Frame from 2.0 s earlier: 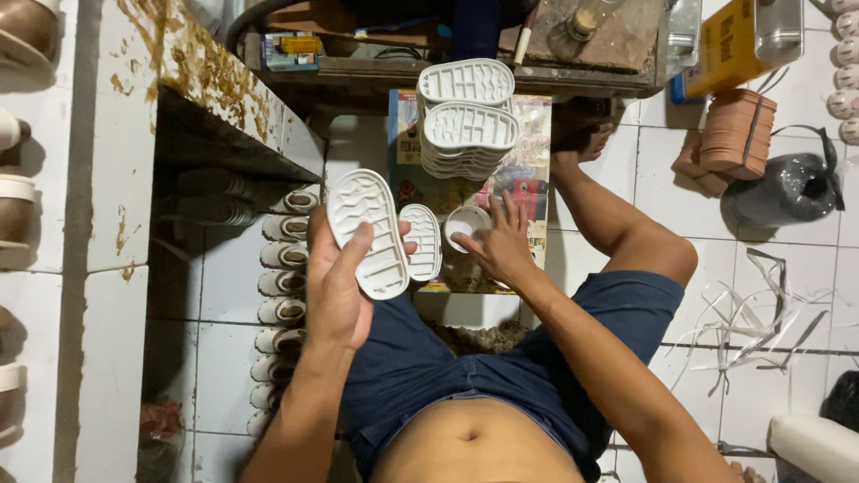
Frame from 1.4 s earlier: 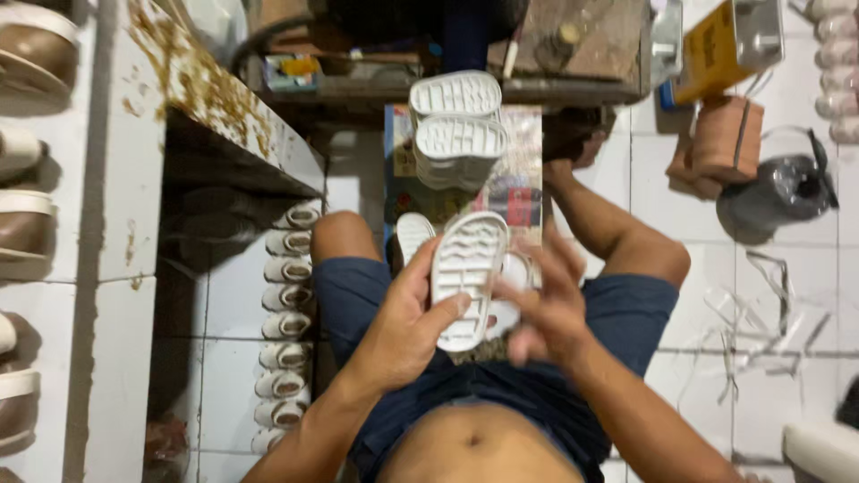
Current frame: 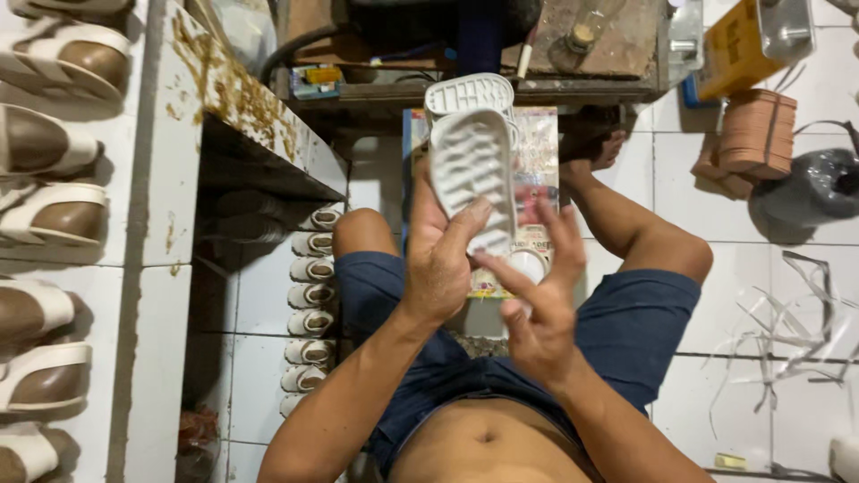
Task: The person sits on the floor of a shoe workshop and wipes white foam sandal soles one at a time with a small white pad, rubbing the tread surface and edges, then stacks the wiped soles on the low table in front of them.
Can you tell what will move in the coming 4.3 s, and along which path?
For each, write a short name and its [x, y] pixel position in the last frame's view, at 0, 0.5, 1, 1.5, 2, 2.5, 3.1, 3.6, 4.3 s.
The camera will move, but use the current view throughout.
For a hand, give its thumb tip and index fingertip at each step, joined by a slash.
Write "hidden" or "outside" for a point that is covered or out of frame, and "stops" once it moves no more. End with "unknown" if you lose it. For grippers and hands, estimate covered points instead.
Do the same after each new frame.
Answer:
white foam sandal sole: [474, 185] [477, 216] [476, 218] [480, 272] [493, 199] [449, 116] stops
white foam sandal sole: [432, 242] [432, 242] [432, 242] [432, 242] [432, 242] [449, 253] [418, 251] [480, 271] [433, 213]
left hand: [478, 206]/[475, 153] [461, 206]/[490, 168] [440, 216]/[461, 169] [450, 255]/[474, 224] [460, 202]/[492, 176] [452, 261]/[428, 221] [410, 236]/[427, 225] [481, 292]/[483, 237] [432, 220]/[416, 179]
right hand: [510, 302]/[483, 260] [448, 313]/[461, 226] [474, 304]/[491, 226] [475, 295]/[488, 227] [483, 246]/[555, 180] [465, 220]/[510, 163] [481, 259]/[494, 238] [518, 310]/[504, 250] [490, 270]/[485, 248]

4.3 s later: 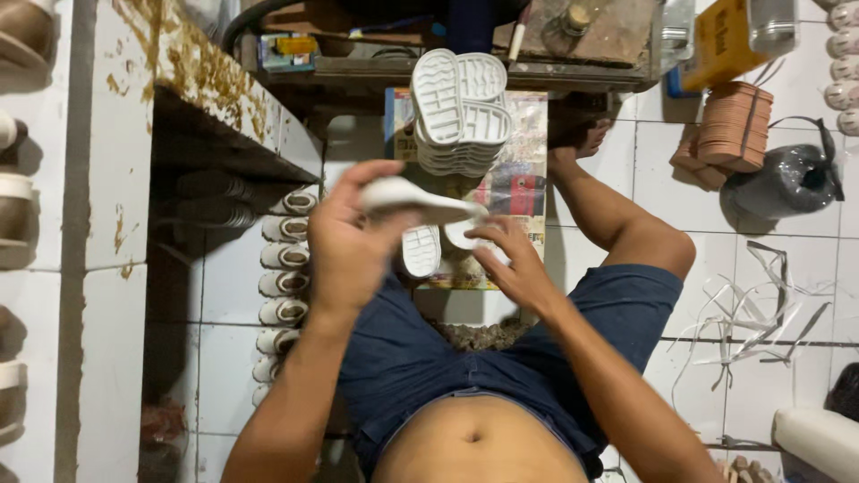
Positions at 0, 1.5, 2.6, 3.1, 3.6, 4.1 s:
white foam sandal sole: [419, 203] [495, 241] [487, 239] [469, 253] [436, 215] [470, 265]
left hand: [417, 209]/[399, 164] [487, 253]/[484, 191] [446, 224]/[483, 189] [446, 217]/[472, 181] [404, 192]/[429, 146] [443, 250]/[458, 201]
right hand: [473, 258]/[467, 235] [509, 307]/[510, 241] [503, 305]/[471, 253] [458, 329]/[468, 252] [443, 348]/[446, 262] [451, 301]/[457, 224]

